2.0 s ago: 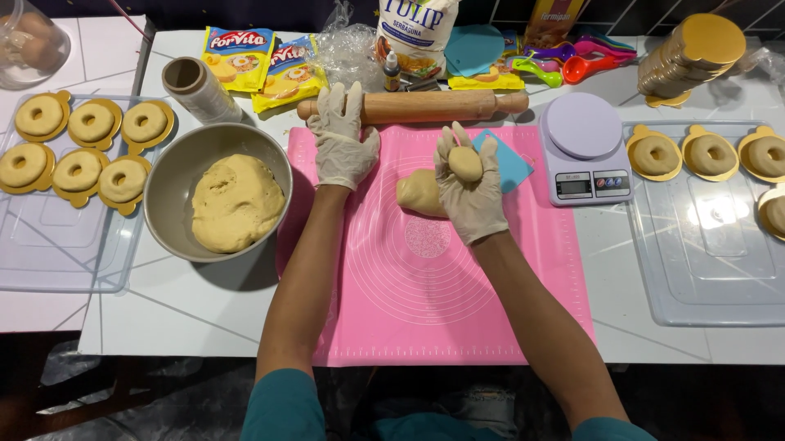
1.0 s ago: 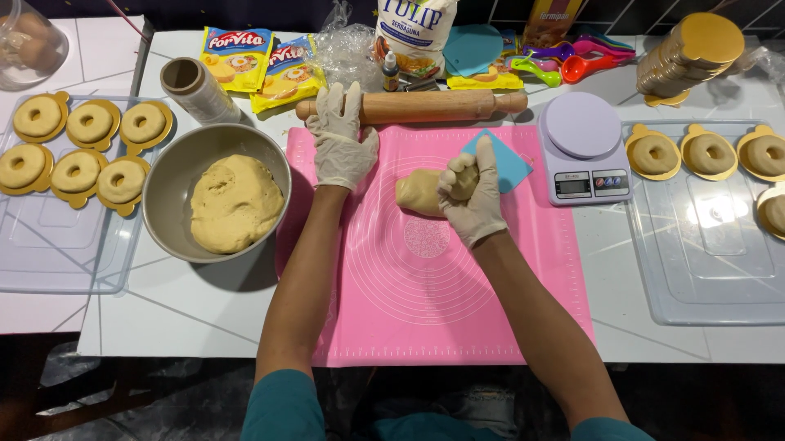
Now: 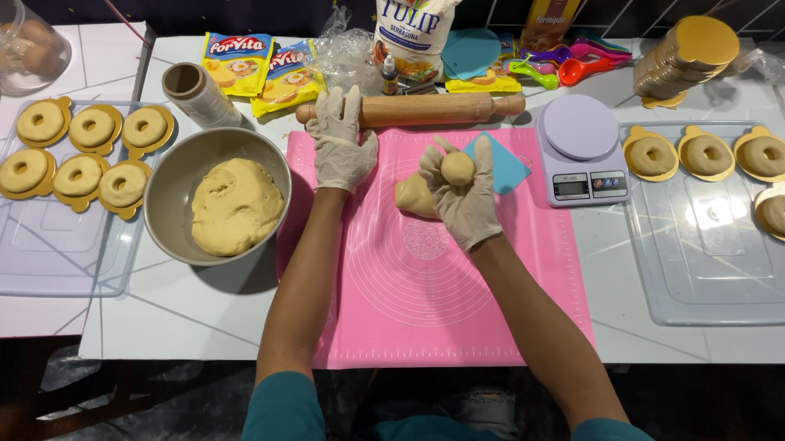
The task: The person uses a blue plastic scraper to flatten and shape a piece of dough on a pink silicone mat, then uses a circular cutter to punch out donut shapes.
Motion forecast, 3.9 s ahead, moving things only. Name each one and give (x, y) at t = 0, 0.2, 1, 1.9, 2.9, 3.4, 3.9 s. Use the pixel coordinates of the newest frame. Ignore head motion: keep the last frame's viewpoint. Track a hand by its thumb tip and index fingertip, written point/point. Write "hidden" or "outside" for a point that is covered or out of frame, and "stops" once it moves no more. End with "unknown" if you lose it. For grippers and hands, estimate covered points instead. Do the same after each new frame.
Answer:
small dough ball: (457, 168) (457, 186) (444, 167) (444, 166) (457, 176) (468, 190) (456, 178)
right hand: (480, 143)/(440, 138) (477, 148)/(458, 158) (455, 148)/(435, 142) (458, 146)/(438, 137) (474, 142)/(442, 136) (492, 145)/(449, 185) (485, 141)/(452, 139)

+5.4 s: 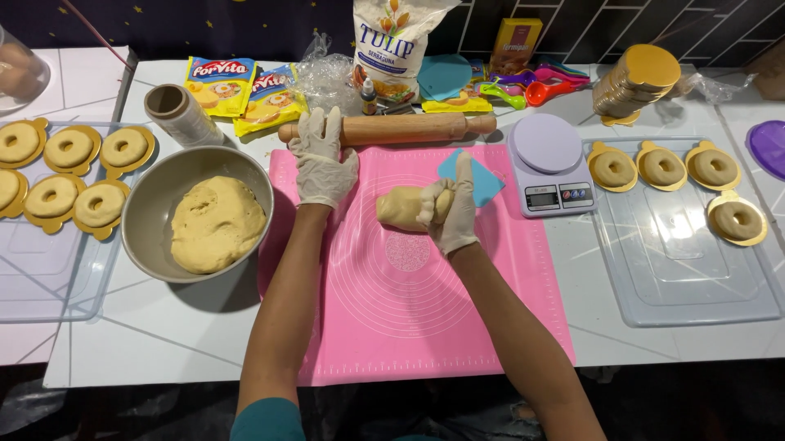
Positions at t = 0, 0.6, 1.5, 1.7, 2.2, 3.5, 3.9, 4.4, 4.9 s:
small dough ball: (443, 203) (434, 189) (423, 178) (439, 190) (439, 193) (442, 187) (450, 202) (443, 192) (428, 190)
right hand: (462, 167)/(441, 188) (448, 162)/(420, 154) (430, 164)/(412, 159) (461, 158)/(426, 150) (471, 162)/(442, 158) (454, 162)/(429, 153) (473, 163)/(439, 201) (459, 158)/(432, 149) (448, 163)/(429, 158)

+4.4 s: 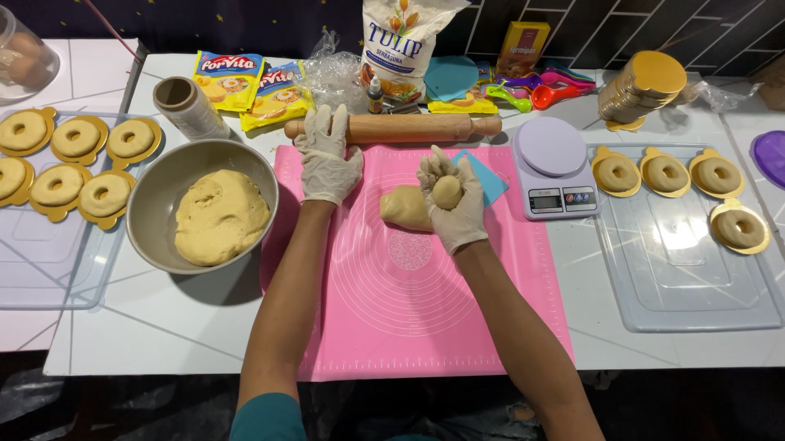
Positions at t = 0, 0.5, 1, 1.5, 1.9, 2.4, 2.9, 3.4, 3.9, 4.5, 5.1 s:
small dough ball: (448, 192) (433, 189) (449, 201) (444, 196) (440, 179) (438, 179) (436, 183) (437, 189) (443, 181) (440, 185) (441, 192)
right hand: (464, 158)/(438, 149) (454, 164)/(434, 158) (466, 170)/(455, 171) (463, 161)/(436, 153) (455, 159)/(435, 148) (457, 156)/(438, 144) (461, 156)/(433, 149) (449, 160)/(430, 148) (465, 160)/(427, 148) (470, 154)/(430, 144) (450, 160)/(433, 157)

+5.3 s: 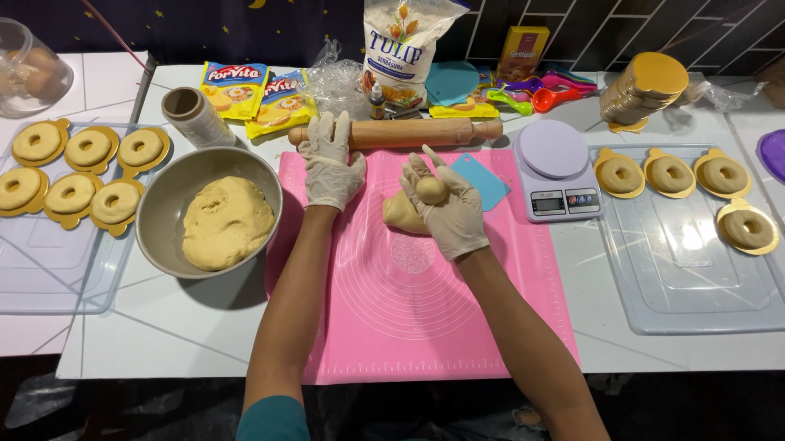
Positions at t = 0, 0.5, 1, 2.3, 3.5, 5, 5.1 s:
small dough ball: (430, 190) (434, 184) (438, 189) (442, 180) (437, 180) (415, 191) (408, 194)
left hand: (360, 154)/(345, 112) (361, 155)/(345, 112) (361, 156)/(346, 113) (361, 156)/(345, 115) (361, 155)/(345, 115) (363, 145)/(398, 137) (370, 154)/(420, 153)
right hand: (443, 165)/(428, 149) (450, 162)/(429, 150) (461, 156)/(440, 150) (467, 158)/(433, 149) (448, 163)/(429, 150) (378, 201)/(396, 160) (379, 203)/(404, 145)

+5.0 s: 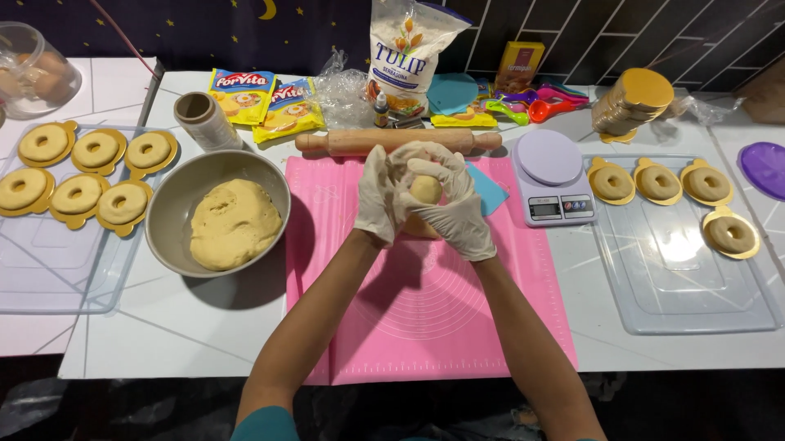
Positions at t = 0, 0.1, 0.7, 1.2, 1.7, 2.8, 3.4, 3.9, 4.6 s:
small dough ball: (424, 190) (418, 192) (394, 199) (396, 204) (397, 207) (402, 210) (409, 212) (412, 216) (406, 208)
round gold cardboard base: (648, 87) (648, 87) (648, 87) (646, 81) (643, 83) (648, 75) (638, 49) (458, 167) (421, 165)
left hand: (374, 146)/(407, 139) (382, 154)/(429, 154) (366, 166)/(417, 165) (371, 167)/(419, 170) (369, 168)/(420, 172) (377, 170)/(428, 176) (384, 172)/(435, 178) (386, 177)/(436, 179) (398, 186)/(408, 167)
right hand: (390, 198)/(408, 160) (391, 200)/(416, 146) (495, 122)/(511, 108) (622, 104)/(651, 82) (643, 120)/(650, 78) (663, 102)/(671, 92) (661, 70)/(652, 57) (460, 170)/(458, 135) (410, 202)/(428, 167)

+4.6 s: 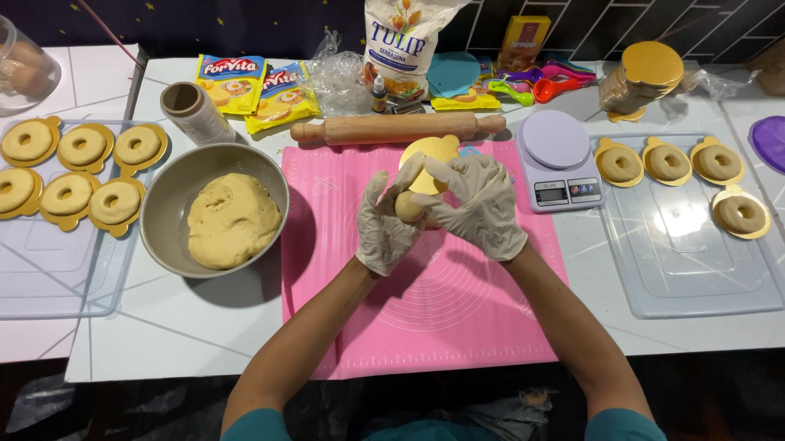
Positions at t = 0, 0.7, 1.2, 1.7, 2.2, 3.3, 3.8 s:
small dough ball: (411, 206) (424, 207) (443, 193) (440, 190) (440, 194) (426, 193) (425, 188)
round gold cardboard base: (428, 164) (423, 157) (438, 197) (436, 196) (437, 196) (422, 192) (424, 189)
left hand: (403, 184)/(411, 162) (400, 169)/(414, 156) (424, 193)/(421, 179) (423, 188)/(426, 183) (420, 190)/(428, 186) (399, 180)/(431, 182) (397, 177)/(428, 172)
right hand: (414, 200)/(433, 162) (416, 226)/(424, 179) (428, 212)/(442, 171) (425, 210)/(439, 165) (422, 207)/(439, 164) (407, 235)/(414, 180) (417, 222)/(430, 163)

